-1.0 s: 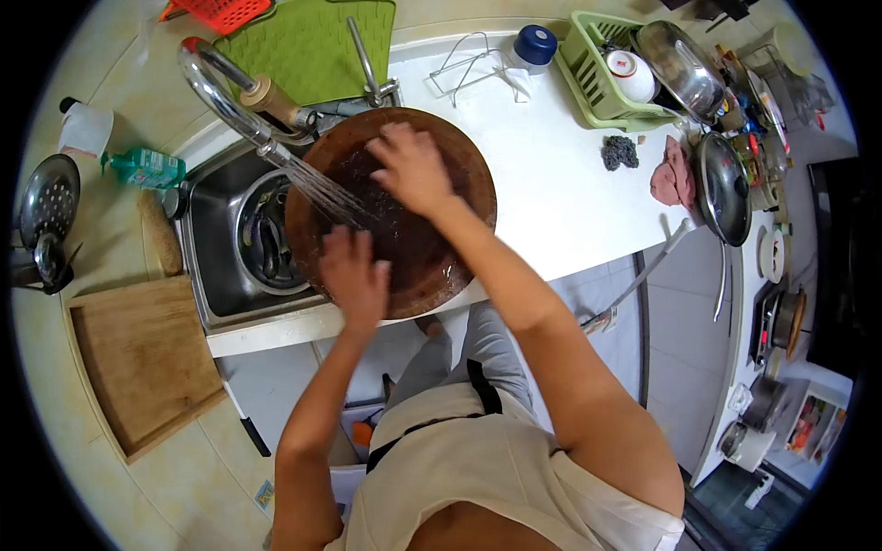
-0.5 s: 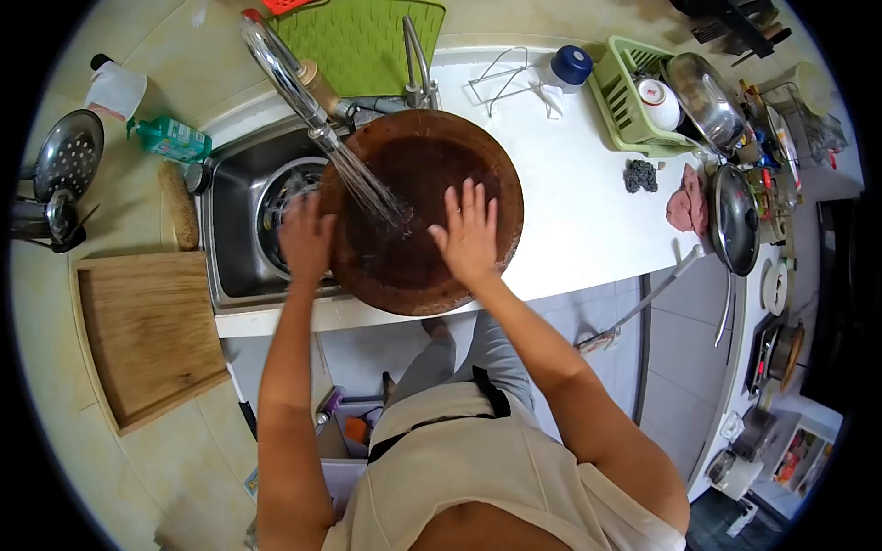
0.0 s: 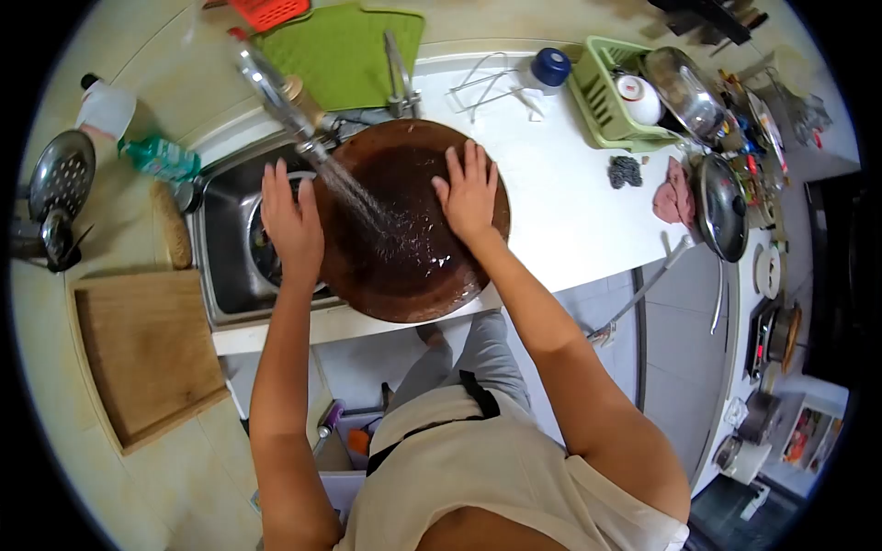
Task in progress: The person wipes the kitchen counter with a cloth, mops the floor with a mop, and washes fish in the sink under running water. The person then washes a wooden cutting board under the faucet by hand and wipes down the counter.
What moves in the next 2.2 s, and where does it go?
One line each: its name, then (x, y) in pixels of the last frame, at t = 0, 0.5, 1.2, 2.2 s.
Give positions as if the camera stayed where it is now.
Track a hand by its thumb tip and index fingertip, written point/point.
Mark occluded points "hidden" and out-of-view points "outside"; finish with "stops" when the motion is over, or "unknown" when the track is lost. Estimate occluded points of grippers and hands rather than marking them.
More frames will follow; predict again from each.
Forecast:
pink cloth: (674, 194) (674, 194) (654, 218) (529, 280)
left hand: (307, 184)/(281, 163) (448, 288)/(457, 254) (392, 275)/(377, 252) (285, 206)/(255, 183)
right hand: (437, 178)/(454, 150) (532, 177)/(547, 158) (634, 222)/(643, 217) (504, 299)/(506, 280)

